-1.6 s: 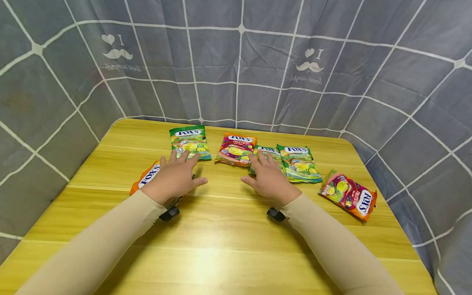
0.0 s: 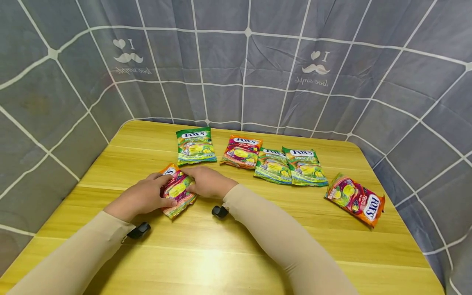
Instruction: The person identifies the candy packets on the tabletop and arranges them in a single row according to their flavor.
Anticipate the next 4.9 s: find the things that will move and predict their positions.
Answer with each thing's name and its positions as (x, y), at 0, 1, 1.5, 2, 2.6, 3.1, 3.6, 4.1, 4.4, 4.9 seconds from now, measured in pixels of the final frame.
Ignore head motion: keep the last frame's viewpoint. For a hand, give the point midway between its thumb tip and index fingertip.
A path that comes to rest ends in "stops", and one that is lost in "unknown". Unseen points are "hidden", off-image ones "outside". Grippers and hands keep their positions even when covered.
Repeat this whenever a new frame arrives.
red Fox's Fruits candy packet: (177, 190) (183, 197) (185, 195) (181, 187) (178, 183) (177, 183) (179, 183) (168, 175) stops
left hand: (173, 189) (182, 196) (180, 190) (173, 182) (169, 181) (169, 182) (174, 170) (204, 149) unknown
right hand: (179, 179) (194, 194) (193, 190) (189, 186) (186, 184) (186, 184) (192, 179) (227, 154) (241, 147) (246, 148)

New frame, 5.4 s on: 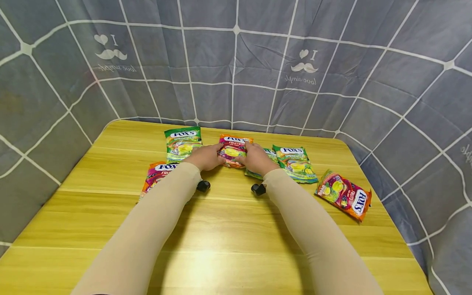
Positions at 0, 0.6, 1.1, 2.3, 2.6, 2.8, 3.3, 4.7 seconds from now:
red Fox's Fruits candy packet: (233, 152) (234, 152) (234, 152) (232, 152) (230, 149) (228, 149) (215, 163) (200, 184)
left hand: (222, 151) (223, 154) (223, 153) (223, 153) (222, 150) (219, 149) (206, 162) (190, 188)
right hand: (238, 149) (239, 151) (238, 151) (235, 150) (235, 147) (234, 146) (223, 159) (209, 184)

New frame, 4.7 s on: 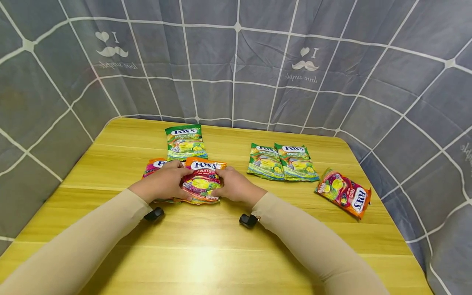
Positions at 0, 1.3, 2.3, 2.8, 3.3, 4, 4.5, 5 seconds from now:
left hand: (191, 185) (191, 187) (211, 169) (250, 170) (291, 182) (316, 192) (326, 192) (327, 193)
right hand: (210, 181) (209, 183) (236, 173) (284, 171) (328, 188) (339, 195) (344, 197) (342, 193)

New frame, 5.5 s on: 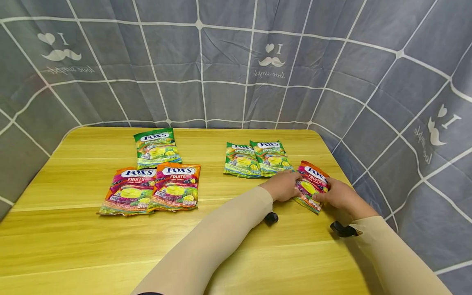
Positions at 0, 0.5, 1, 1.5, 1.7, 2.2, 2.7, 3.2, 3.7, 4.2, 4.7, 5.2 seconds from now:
red Fox's Fruits candy packet: (311, 186) (310, 180) (279, 165) (242, 165) (231, 168) (213, 174) (205, 183) (205, 184) (205, 183) (205, 183) (204, 183) (192, 188)
left hand: (301, 186) (300, 182) (272, 165) (235, 164) (225, 166) (209, 171) (200, 181) (199, 184) (200, 186) (200, 185) (200, 186) (181, 165)
right hand: (315, 190) (316, 178) (286, 162) (251, 159) (242, 160) (224, 165) (216, 174) (215, 177) (215, 178) (215, 178) (215, 178) (208, 160)

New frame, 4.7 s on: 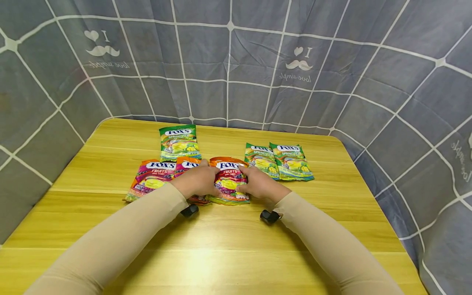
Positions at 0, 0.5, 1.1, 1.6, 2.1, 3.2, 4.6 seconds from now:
red Fox's Fruits candy packet: (229, 180) (219, 183) stops
green Fox's candy packet: (179, 143) (179, 143) (178, 143) (178, 143) (177, 142) (186, 126) (252, 142)
left hand: (220, 183) (203, 162) (164, 142) (165, 146) (165, 146) (173, 128) (238, 139)
right hand: (234, 177) (228, 159) (190, 139) (188, 145) (188, 146) (195, 127) (263, 142)

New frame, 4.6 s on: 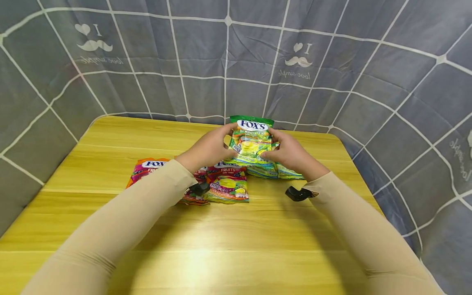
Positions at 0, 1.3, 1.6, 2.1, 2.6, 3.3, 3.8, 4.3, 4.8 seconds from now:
green Fox's candy packet: (251, 141) (264, 186) stops
green Fox's candy packet: (263, 167) (263, 167) (263, 167) (263, 167) (263, 167) (263, 167) (263, 167) (263, 167) (263, 153)
left hand: (236, 138) (250, 184) (251, 185) (251, 186) (251, 187) (251, 187) (251, 187) (248, 156) (247, 146)
right hand: (261, 140) (274, 183) (273, 183) (272, 184) (272, 185) (272, 185) (273, 184) (277, 155) (267, 146)

